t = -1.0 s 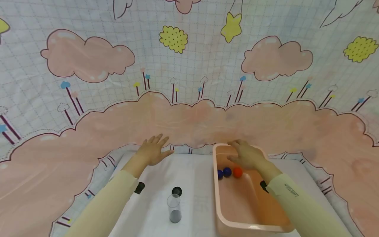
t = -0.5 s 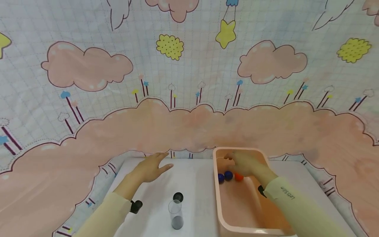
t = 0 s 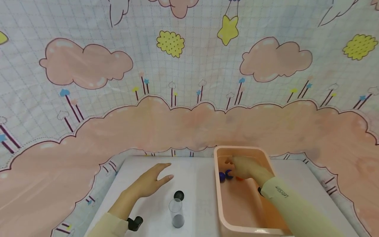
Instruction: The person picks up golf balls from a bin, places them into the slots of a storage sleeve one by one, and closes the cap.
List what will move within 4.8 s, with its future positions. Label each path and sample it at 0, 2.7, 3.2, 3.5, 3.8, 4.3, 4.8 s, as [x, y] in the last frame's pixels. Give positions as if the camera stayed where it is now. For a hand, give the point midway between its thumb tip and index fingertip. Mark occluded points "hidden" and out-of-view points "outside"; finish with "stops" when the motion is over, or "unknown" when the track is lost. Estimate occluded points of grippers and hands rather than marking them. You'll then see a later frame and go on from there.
blue golf ball: [221, 177] hidden hidden hidden [221, 173] [222, 171] [226, 170]
left hand: [168, 170] [177, 213] [177, 213] [177, 213] [178, 213] [177, 212] [177, 209]

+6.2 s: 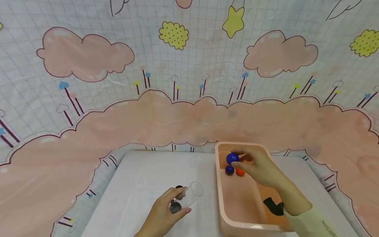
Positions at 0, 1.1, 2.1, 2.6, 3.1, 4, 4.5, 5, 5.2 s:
clear plastic sleeve tube: [187, 197] [193, 200] [196, 202] stops
blue golf ball: [233, 159] [221, 184] [210, 193] [209, 194] [209, 193] [210, 195] [186, 207] stops
left hand: [185, 199] [192, 199] [195, 202] stops
right hand: [227, 160] [216, 183] [206, 193] [205, 193] [204, 192] [205, 193] stops

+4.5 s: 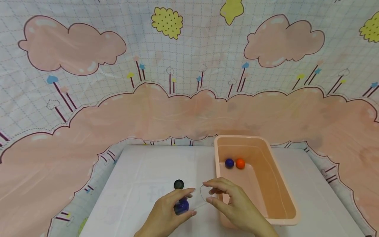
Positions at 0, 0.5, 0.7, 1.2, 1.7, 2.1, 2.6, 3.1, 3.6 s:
right hand: [200, 192] [202, 193] [203, 194] [214, 191] [227, 181] [233, 171] [233, 159] [231, 154] [228, 157]

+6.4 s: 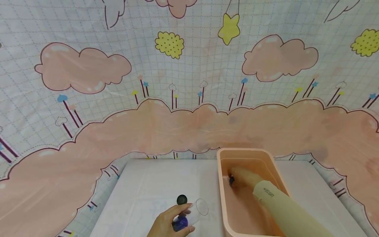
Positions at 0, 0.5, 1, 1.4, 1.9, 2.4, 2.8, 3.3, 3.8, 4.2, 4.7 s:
blue golf ball: hidden [232, 178] [234, 179] [236, 178] [239, 179] [239, 185] [239, 192] [231, 201] [221, 205] [215, 206] [212, 208]

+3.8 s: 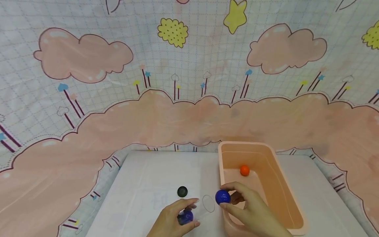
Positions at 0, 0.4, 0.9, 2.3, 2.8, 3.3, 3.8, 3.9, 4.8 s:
blue golf ball: [223, 197] [217, 198] [213, 201] hidden [210, 203] [210, 203] [196, 211] stops
right hand: [216, 197] [211, 198] [208, 200] unknown

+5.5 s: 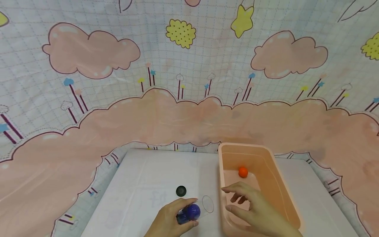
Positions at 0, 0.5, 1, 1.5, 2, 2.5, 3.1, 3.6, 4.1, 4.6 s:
right hand: [220, 198] [233, 190] [238, 177] [235, 169] [235, 169] [236, 170] [241, 176] stops

